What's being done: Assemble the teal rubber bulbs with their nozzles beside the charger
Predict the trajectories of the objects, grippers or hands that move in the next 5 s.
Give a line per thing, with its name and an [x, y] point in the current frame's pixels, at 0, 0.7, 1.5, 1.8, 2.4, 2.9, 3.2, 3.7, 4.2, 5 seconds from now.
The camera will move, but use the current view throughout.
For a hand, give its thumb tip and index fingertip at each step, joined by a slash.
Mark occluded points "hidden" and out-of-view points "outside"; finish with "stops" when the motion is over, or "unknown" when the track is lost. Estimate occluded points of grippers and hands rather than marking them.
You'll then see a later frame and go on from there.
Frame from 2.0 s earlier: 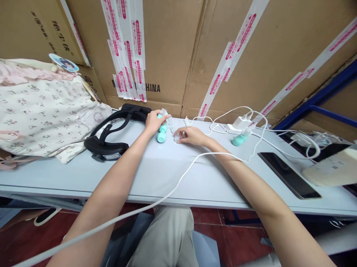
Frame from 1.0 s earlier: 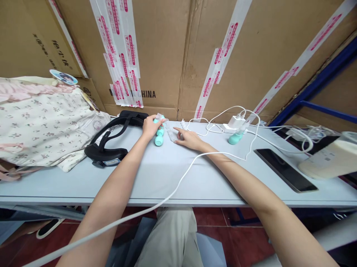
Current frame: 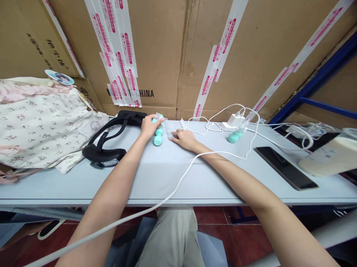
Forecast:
teal rubber bulb: [155, 120] [167, 124] [166, 124] [165, 123] [160, 119] [167, 123] [171, 126] [175, 129] [176, 130] [176, 132]
clear plastic cap: [159, 116] hidden hidden [169, 119] [163, 114] [171, 116] hidden hidden hidden hidden
left hand: [164, 119]/[161, 121] [179, 122]/[173, 129] [176, 128]/[175, 126] [178, 125]/[174, 125] [167, 119]/[167, 118] [173, 124]/[175, 116] [177, 128]/[179, 118] [185, 132]/[179, 130] [186, 132]/[182, 131] [185, 136]/[181, 133]
right hand: [170, 139]/[172, 137] [176, 125]/[174, 115] [176, 127]/[175, 124] [177, 127]/[176, 122] [189, 130]/[190, 128] [187, 130]/[187, 129] [191, 124]/[191, 120] [185, 129]/[180, 125] [186, 128]/[184, 129] [186, 130]/[185, 130]

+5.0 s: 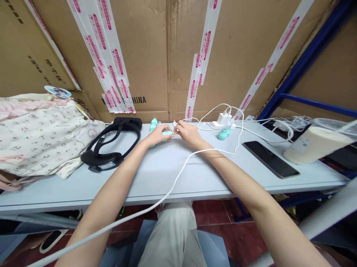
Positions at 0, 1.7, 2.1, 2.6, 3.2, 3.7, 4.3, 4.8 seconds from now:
teal rubber bulb: [167, 133] hidden [151, 123] [150, 124] [151, 125] [151, 125] [161, 127] [152, 120]
clear plastic cap: hidden hidden [156, 119] [154, 119] [156, 121] [155, 121] [167, 126] [161, 115]
left hand: [175, 137]/[172, 134] [169, 129]/[168, 126] [155, 123]/[152, 120] [154, 124]/[152, 121] [156, 125]/[153, 122] [156, 125]/[154, 122] [167, 127]/[164, 121] [154, 121]/[152, 123]

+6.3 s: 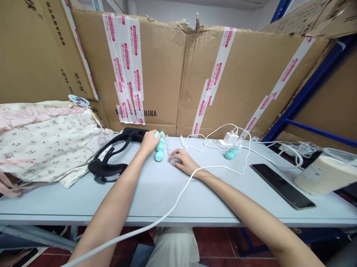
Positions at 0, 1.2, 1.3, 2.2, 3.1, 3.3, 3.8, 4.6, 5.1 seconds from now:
teal rubber bulb: [157, 135] [192, 140] [192, 143] [187, 150] [183, 154] [177, 162] [161, 172] [171, 182] [171, 182]
left hand: [162, 134]/[157, 139] [178, 158]/[179, 153] [176, 161]/[177, 156] [168, 158]/[175, 157] [168, 150]/[173, 149] [166, 141]/[170, 141] [158, 138]/[162, 139] stops
right hand: [172, 164]/[169, 161] [191, 142]/[191, 135] [190, 145]/[190, 138] [185, 153]/[183, 146] [179, 157]/[178, 148] [170, 165]/[169, 155] [155, 173]/[156, 165] [173, 154]/[172, 149] [235, 139]/[240, 140]

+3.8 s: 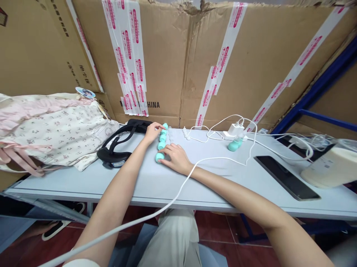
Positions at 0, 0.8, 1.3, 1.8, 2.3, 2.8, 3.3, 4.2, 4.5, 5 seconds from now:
teal rubber bulb: [160, 157] [168, 165] stops
teal rubber bulb: [238, 143] [238, 143] [241, 142] [211, 129] [188, 139] [182, 135] stops
left hand: [161, 129]/[165, 129] [162, 130]/[165, 131] [161, 130]/[165, 130] [176, 129]/[177, 126] [197, 139]/[192, 142] [191, 137]/[189, 132] [196, 137]/[192, 135] [194, 137]/[192, 133] stops
right hand: [158, 161]/[159, 153] [174, 143]/[173, 139] [239, 130]/[245, 130] [224, 124]/[221, 122] [199, 133]/[198, 130] [201, 133]/[199, 133] [196, 137]/[196, 135] [196, 136]/[195, 135] [194, 138]/[196, 137] [192, 137]/[191, 135]

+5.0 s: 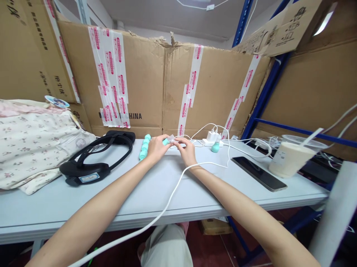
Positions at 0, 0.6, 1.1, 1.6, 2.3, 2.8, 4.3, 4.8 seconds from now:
teal rubber bulb: [166, 142] [166, 142] [167, 142] [167, 143] [167, 143] [168, 143] [137, 130] [136, 134]
left hand: [175, 141]/[171, 140] [174, 142]/[171, 141] [175, 141]/[172, 141] [174, 141]/[172, 140] [175, 142]/[173, 140] [175, 142]/[173, 141] [147, 128]/[144, 129] [144, 130]/[142, 132]
right hand: [173, 142]/[173, 141] [174, 141]/[176, 141] [176, 140]/[177, 140] [176, 138]/[175, 140] [177, 139]/[177, 141] [177, 139]/[177, 141] [187, 131]/[185, 134] [161, 141]/[161, 141]

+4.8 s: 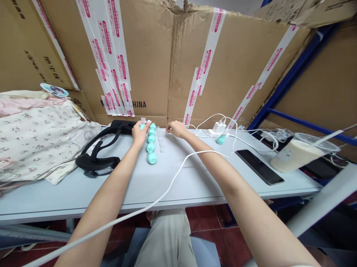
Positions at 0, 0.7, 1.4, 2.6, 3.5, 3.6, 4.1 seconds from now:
teal rubber bulb: [142, 126] [145, 128] [147, 128] [160, 132] [162, 134] stops
small whitish nozzle: [149, 122] [151, 125] [153, 125] [172, 131] [175, 136] stops
left hand: [150, 122]/[147, 124] [152, 125]/[149, 127] [154, 126]/[150, 128] [171, 134]/[169, 134] [173, 137]/[170, 138] stops
right hand: [167, 132]/[166, 132] [170, 132]/[168, 131] [170, 132]/[167, 126] [172, 133]/[171, 131] [175, 138]/[175, 137] stops

